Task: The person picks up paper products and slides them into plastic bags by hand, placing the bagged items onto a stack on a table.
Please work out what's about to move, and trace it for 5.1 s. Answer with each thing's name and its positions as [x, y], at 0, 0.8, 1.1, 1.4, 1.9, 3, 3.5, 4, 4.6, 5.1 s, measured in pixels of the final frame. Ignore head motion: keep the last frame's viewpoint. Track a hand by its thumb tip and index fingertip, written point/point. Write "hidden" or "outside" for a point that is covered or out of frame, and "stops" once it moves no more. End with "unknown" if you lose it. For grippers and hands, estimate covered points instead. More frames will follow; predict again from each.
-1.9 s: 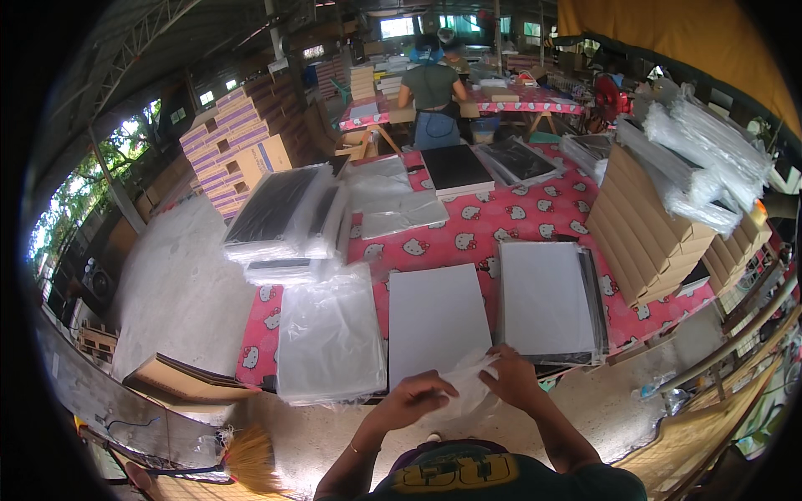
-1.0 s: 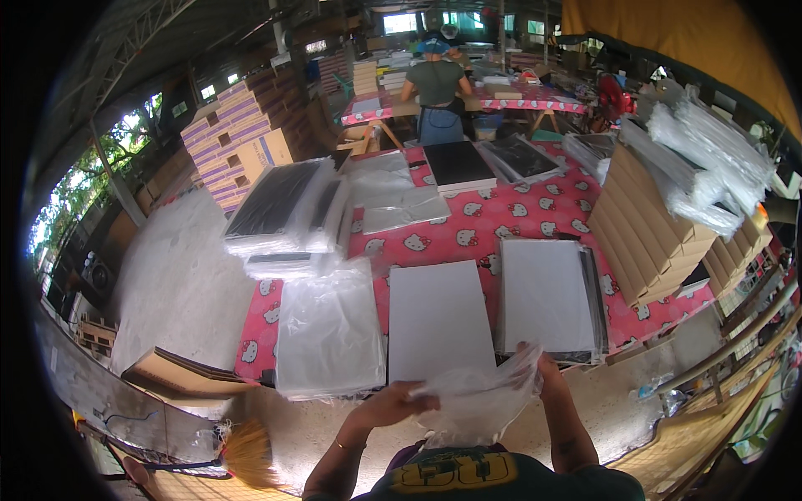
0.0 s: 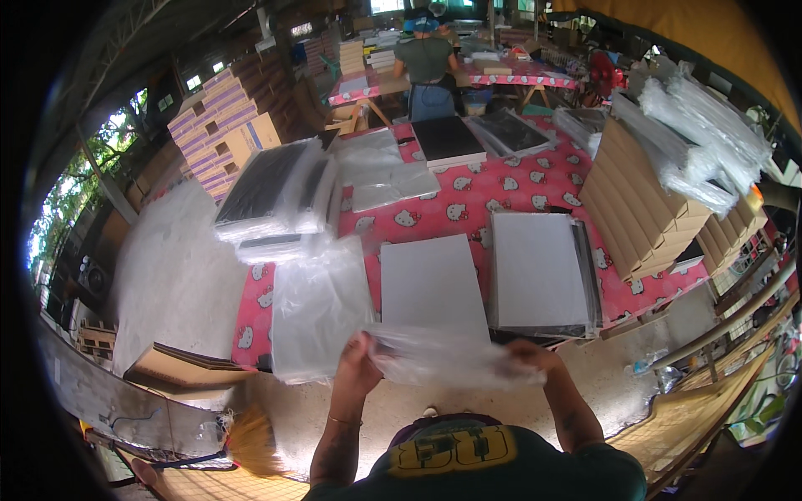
clear plastic bag: [445, 358] [436, 368] [435, 381] [442, 373] [429, 320] [438, 232] [520, 239] [545, 268] [551, 272] [554, 272]
black-and-white paper board: [431, 293] [431, 293] [431, 300] [437, 307] [430, 316] [437, 235] [520, 239] [545, 268] [552, 272] [554, 272]
clear plastic bag: [321, 308] [321, 308] [321, 308] [321, 308] [321, 308] [321, 308] [321, 308] [321, 308] [345, 313] [348, 310]
left hand: [368, 340]/[383, 349] [378, 370]/[378, 362] [383, 379]/[381, 365] [384, 378]/[385, 366] [312, 334]/[322, 306] [395, 317]/[395, 315] [461, 320]/[465, 325] [410, 346]/[414, 349] [335, 357]/[333, 356] [338, 351]/[337, 353]
right hand: [514, 359]/[499, 353] [494, 367]/[488, 358] [491, 374]/[491, 354] [503, 366]/[501, 352] [542, 299]/[530, 274] [499, 302]/[501, 294] [576, 295]/[573, 289] [589, 305]/[591, 298] [595, 315]/[597, 313] [600, 318]/[600, 315]

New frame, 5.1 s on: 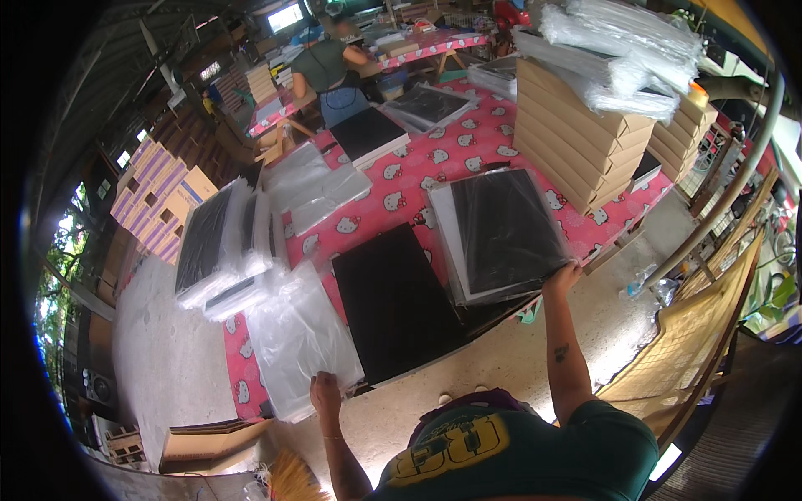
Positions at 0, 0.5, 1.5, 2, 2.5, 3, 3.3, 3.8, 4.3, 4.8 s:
clear plastic bag: [303, 341] [295, 335] [409, 320] [453, 310] [430, 323] [411, 327] [441, 306] [418, 326] [454, 328] [487, 320]
clear plastic bag: hidden hidden [335, 355] [296, 348] [290, 333] [315, 348] [280, 348] [297, 347] stops
left hand: [327, 376]/[327, 377] [297, 365]/[301, 369] [405, 353]/[394, 337] [296, 350]/[284, 340] [320, 318]/[305, 303] [311, 350]/[301, 338] [281, 349]/[267, 340] [426, 329]/[423, 325] [434, 328]/[431, 329] [441, 319]/[439, 320]
right hand: [572, 259]/[572, 256] [576, 253]/[573, 252] [446, 303]/[435, 304] [512, 267]/[493, 263] [476, 297]/[468, 292] [487, 274]/[470, 276] [516, 256]/[508, 257] [436, 329]/[432, 325] [455, 330]/[460, 334] [473, 323]/[476, 324]

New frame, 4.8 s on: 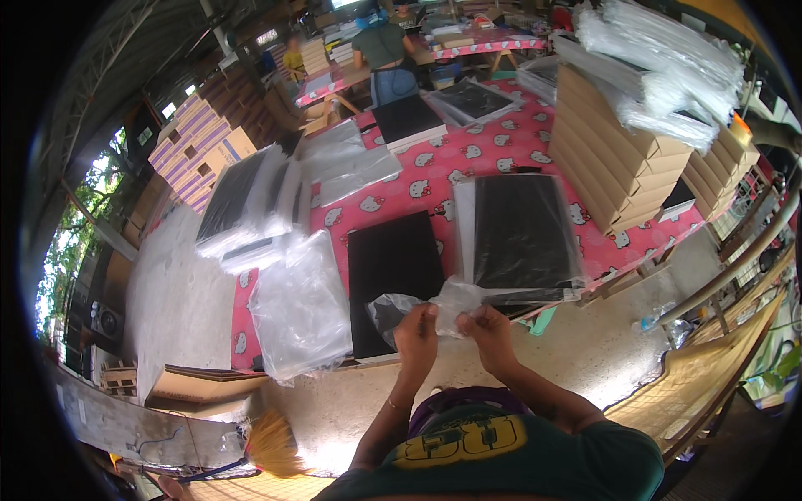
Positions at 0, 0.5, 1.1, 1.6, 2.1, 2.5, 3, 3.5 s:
clear plastic bag: [441, 309] [442, 315] [416, 331] [423, 347] [418, 316] [396, 354] [413, 347] [387, 364]
left hand: [432, 308]/[430, 309] [402, 306]/[409, 308] [379, 327]/[384, 334] [424, 346]/[423, 307] [366, 332]/[361, 323] [310, 357]/[323, 354] [366, 366]/[367, 377] [328, 373]/[333, 379]
right hand: [461, 319]/[465, 321] [466, 319]/[465, 311] [454, 317]/[446, 319] [442, 363]/[434, 359] [489, 317]/[490, 307] [470, 341]/[476, 324] [474, 327]/[459, 321] [475, 356]/[456, 341]

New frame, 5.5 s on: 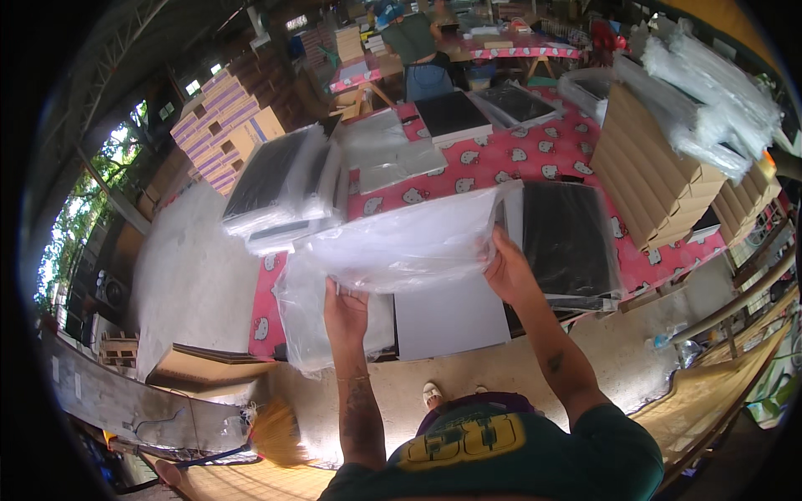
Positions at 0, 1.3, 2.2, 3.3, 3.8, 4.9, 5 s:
clear plastic bag: [407, 244] [506, 213] [556, 235] [558, 243] stops
black-and-white paper board: [414, 240] [505, 213] [556, 235] [558, 243] stops
clear plastic bag: [316, 313] [316, 313] [316, 313] [353, 293] [469, 315] [442, 322] [445, 323]
left hand: [337, 281]/[342, 267] [454, 269]/[457, 275] [514, 279]/[519, 280] [412, 309]/[408, 295] [432, 311]/[430, 302] [405, 292]/[409, 279] [420, 295]/[418, 281]
right hand: [497, 233]/[490, 227] [569, 257]/[568, 253] [602, 287]/[611, 275] [471, 326]/[465, 316] [490, 295]/[487, 289] [475, 310]/[472, 313] [475, 307]/[473, 313]

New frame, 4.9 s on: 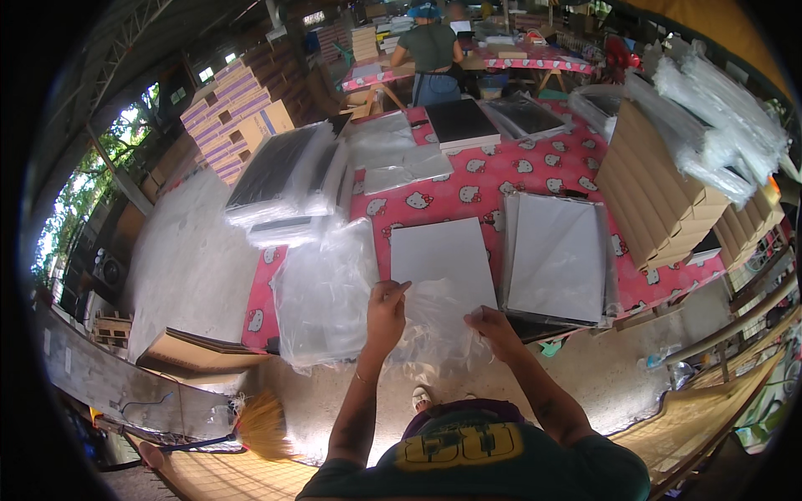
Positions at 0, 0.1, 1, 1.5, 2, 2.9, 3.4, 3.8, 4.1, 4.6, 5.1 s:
clear plastic bag: [436, 328] [439, 330] [456, 335] [460, 332] [456, 329] [469, 350] [448, 347] [477, 334] [464, 332] [465, 331] [445, 343]
left hand: [401, 296]/[406, 283] [416, 300]/[415, 286] [415, 347]/[420, 341] [424, 320]/[426, 302] [405, 332]/[399, 324] [414, 326]/[416, 338] [389, 313]/[400, 324] [419, 340]/[423, 350] [419, 337]/[416, 351] [401, 326]/[411, 330] [364, 311]/[381, 311]
right hand: [470, 318]/[466, 322] [470, 316]/[468, 321] [492, 325]/[486, 303] [500, 316]/[499, 292] [510, 321]/[522, 316] [533, 317]/[518, 325] [500, 352]/[492, 345] [525, 308]/[511, 318] [519, 318]/[508, 317] [541, 310]/[522, 305] [515, 357]/[503, 360]

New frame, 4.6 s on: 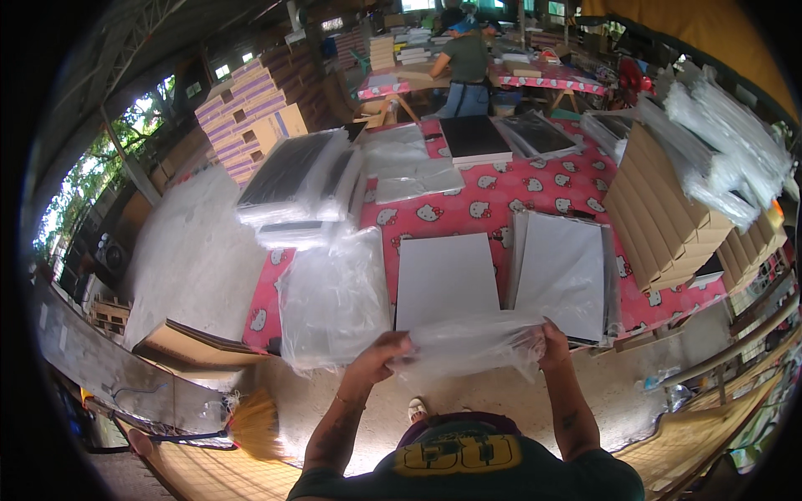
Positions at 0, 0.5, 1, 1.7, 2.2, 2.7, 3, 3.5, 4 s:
clear plastic bag: [469, 343] [448, 354] [454, 367] [456, 369] [457, 322] [439, 293] [448, 270] [453, 254] [499, 266]
black-and-white paper board: [447, 289] [447, 289] [447, 289] [444, 306] [452, 318] [438, 290] [446, 267] [453, 254] [499, 266]
left hand: [406, 335]/[416, 340] [370, 319]/[387, 320] [402, 360]/[404, 349] [394, 366]/[391, 348] [329, 324]/[335, 296] [359, 313]/[365, 304] [371, 310]/[376, 304] [399, 323]/[404, 332] [434, 334]/[438, 334]
right hand: [544, 325]/[525, 320] [516, 371]/[504, 373] [506, 376]/[504, 354] [521, 359]/[523, 351] [583, 307]/[569, 285] [545, 285]/[532, 279] [536, 289]/[528, 286] [508, 323]/[508, 317] [558, 311]/[556, 306]

